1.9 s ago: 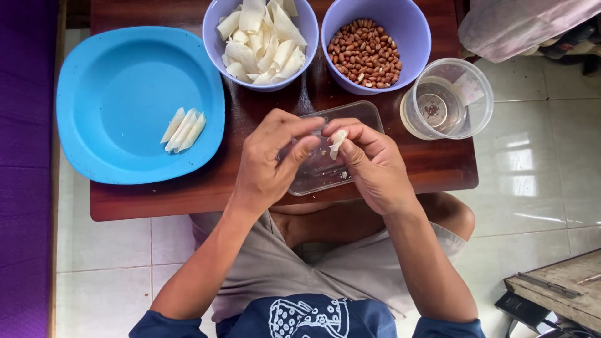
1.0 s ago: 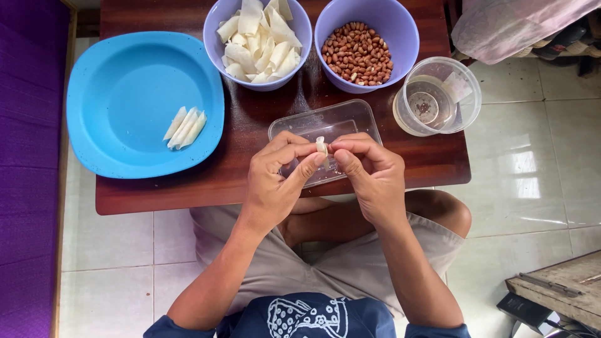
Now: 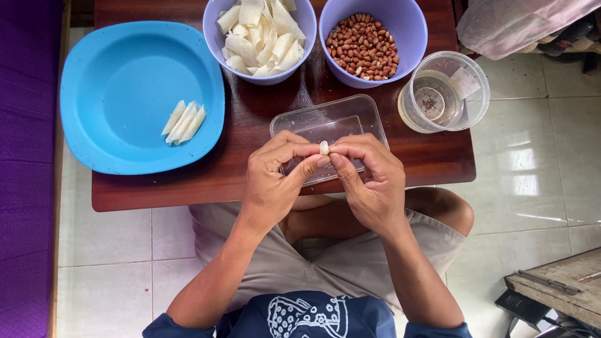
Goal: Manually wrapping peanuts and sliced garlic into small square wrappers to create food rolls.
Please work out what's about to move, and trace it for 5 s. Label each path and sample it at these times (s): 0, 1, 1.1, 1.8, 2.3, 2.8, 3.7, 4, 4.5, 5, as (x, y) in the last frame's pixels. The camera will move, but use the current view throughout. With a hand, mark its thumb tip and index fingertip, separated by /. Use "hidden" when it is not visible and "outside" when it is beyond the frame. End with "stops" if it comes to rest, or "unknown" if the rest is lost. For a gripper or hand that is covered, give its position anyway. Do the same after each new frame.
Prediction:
small white wrapped roll: (324, 148) hidden hidden (167, 129) stops
small white square wrapper: hidden hidden hidden hidden hidden hidden hidden hidden (292, 126) (323, 152)
left hand: (326, 159)/(326, 149) (128, 137)/(125, 123) (122, 143)/(119, 130) (146, 132)/(149, 137) (150, 133)/(150, 137) (148, 131)/(148, 134) (235, 78)/(235, 69) (267, 65)/(264, 63) (285, 119)/(299, 108) (317, 139)/(317, 155)
right hand: (331, 153)/(329, 153) (174, 127)/(178, 129) (163, 115)/(167, 120) (167, 115)/(166, 119) (173, 116)/(171, 116) (173, 115)/(165, 116) (288, 71)/(273, 43) (297, 61)/(279, 39) (305, 125)/(299, 119) (331, 152)/(336, 130)

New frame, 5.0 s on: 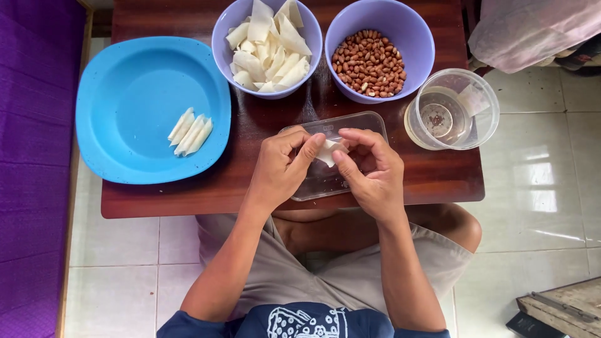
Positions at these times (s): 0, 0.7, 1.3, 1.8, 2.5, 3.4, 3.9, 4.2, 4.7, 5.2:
small white square wrapper: (328, 152) (329, 144) (322, 151) (338, 146) (344, 142) (338, 144) (344, 145) (332, 151) (340, 155) (335, 150)
left hand: (322, 139)/(323, 155) (319, 132)/(319, 153) (322, 131)/(327, 117) (338, 127)/(338, 117) (339, 151)/(337, 146) (336, 152)/(337, 141) (338, 150)/(338, 146) (342, 146)/(337, 141) (332, 154)/(332, 157) (322, 156)/(322, 157)
right hand: (336, 153)/(341, 131) (331, 159)/(338, 129) (330, 161)/(328, 153) (337, 157)/(340, 141) (340, 147)/(347, 129) (348, 146)/(356, 129) (343, 149)/(344, 127) (338, 148)/(344, 130) (345, 139)/(351, 124) (348, 157)/(358, 146)

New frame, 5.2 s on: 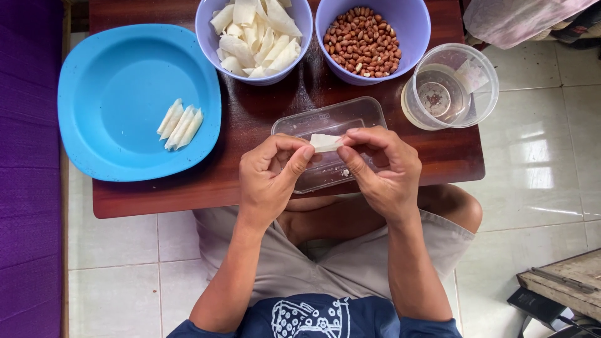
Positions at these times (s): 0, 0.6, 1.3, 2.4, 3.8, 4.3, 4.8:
small white square wrapper: (325, 143) (328, 152) (333, 145) (332, 153) (328, 143) (323, 145) (331, 136)
left hand: (312, 149)/(312, 150) (324, 155)/(315, 135) (329, 161)/(328, 135) (322, 152)/(314, 133) (312, 152)/(312, 137) (314, 161)/(311, 138) (317, 155)/(315, 140)
right hand: (339, 148)/(349, 137) (333, 161)/(346, 136) (348, 144)/(355, 130) (339, 148)/(346, 150) (345, 135)/(339, 132) (339, 143)/(333, 136) (347, 144)/(340, 138)

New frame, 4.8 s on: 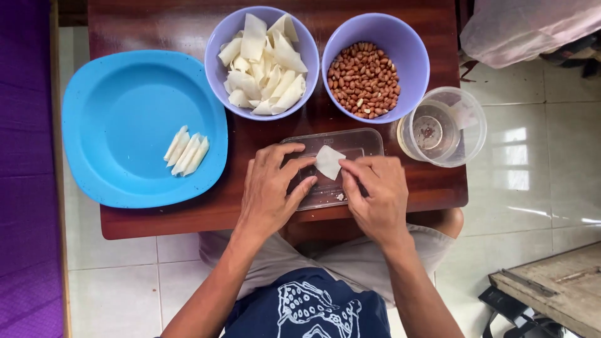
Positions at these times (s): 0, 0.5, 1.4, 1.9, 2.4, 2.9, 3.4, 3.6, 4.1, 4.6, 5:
left hand: (315, 178)/(314, 163) (320, 173)/(315, 169) (323, 166)/(322, 165) (338, 103)/(362, 74) (333, 105)/(353, 78) (324, 155)/(330, 148) (320, 176)/(322, 171) (320, 176)/(322, 175) stops
right hand: (344, 169)/(338, 163) (333, 170)/(332, 166) (346, 168)/(341, 164) (374, 91)/(371, 89) (373, 84)/(373, 87) (346, 171)/(343, 165) (330, 175)/(330, 173) (329, 175)/(327, 174) (331, 175)/(327, 174) (332, 178)/(329, 173) (331, 181)/(327, 179)

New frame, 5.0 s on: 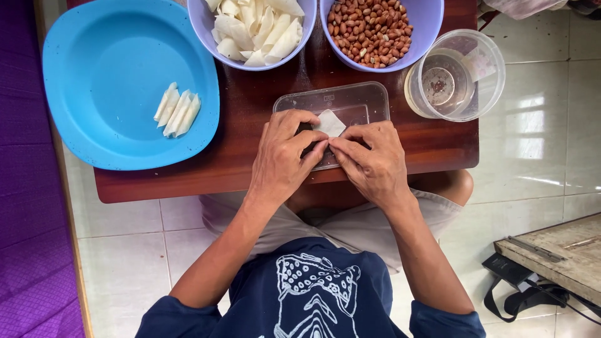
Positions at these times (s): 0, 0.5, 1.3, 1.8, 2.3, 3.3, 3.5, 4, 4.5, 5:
left hand: (326, 141)/(324, 142) (325, 141)/(326, 137) (329, 135)/(327, 136) (331, 133)/(327, 134) (331, 131)/(327, 131) (332, 126)/(328, 127) (330, 127)/(327, 126) (307, 113)/(315, 104) (334, 132)/(341, 111) (325, 127)/(326, 121)
right hand: (335, 144)/(330, 142) (336, 138)/(331, 137) (336, 136)/(335, 135) (337, 134)/(335, 133) (340, 131)/(338, 133) (341, 125)/(340, 125) (338, 125)/(340, 124) (340, 120)/(338, 121) (337, 121)/(329, 139) (338, 118)/(329, 124)

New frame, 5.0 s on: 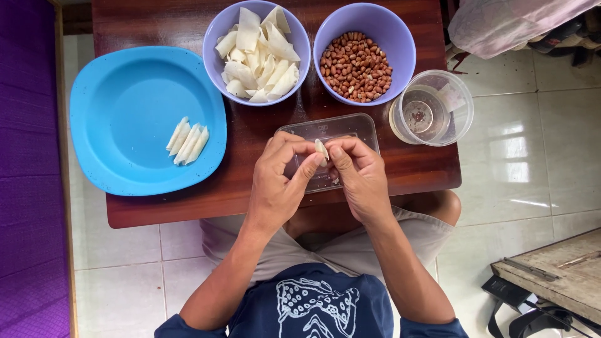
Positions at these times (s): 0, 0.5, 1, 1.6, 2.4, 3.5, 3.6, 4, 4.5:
small white square wrapper: (321, 151) (323, 153) (324, 157) (323, 160) (327, 172) (328, 172) (324, 172) (306, 172) (228, 181)
left hand: (322, 156)/(323, 150) (329, 161)/(325, 161) (331, 167)/(325, 162) (330, 170)/(324, 166) (338, 183)/(332, 161) (333, 178)/(336, 166) (333, 175)/(335, 169) (309, 178)/(305, 160) (233, 184)/(233, 172)
right hand: (333, 147)/(325, 153) (332, 159)/(328, 156) (333, 160)/(328, 160) (331, 161)/(328, 161) (335, 178)/(326, 173) (336, 178)/(335, 176) (336, 177)/(335, 175) (319, 175)/(315, 173) (237, 180)/(232, 181)

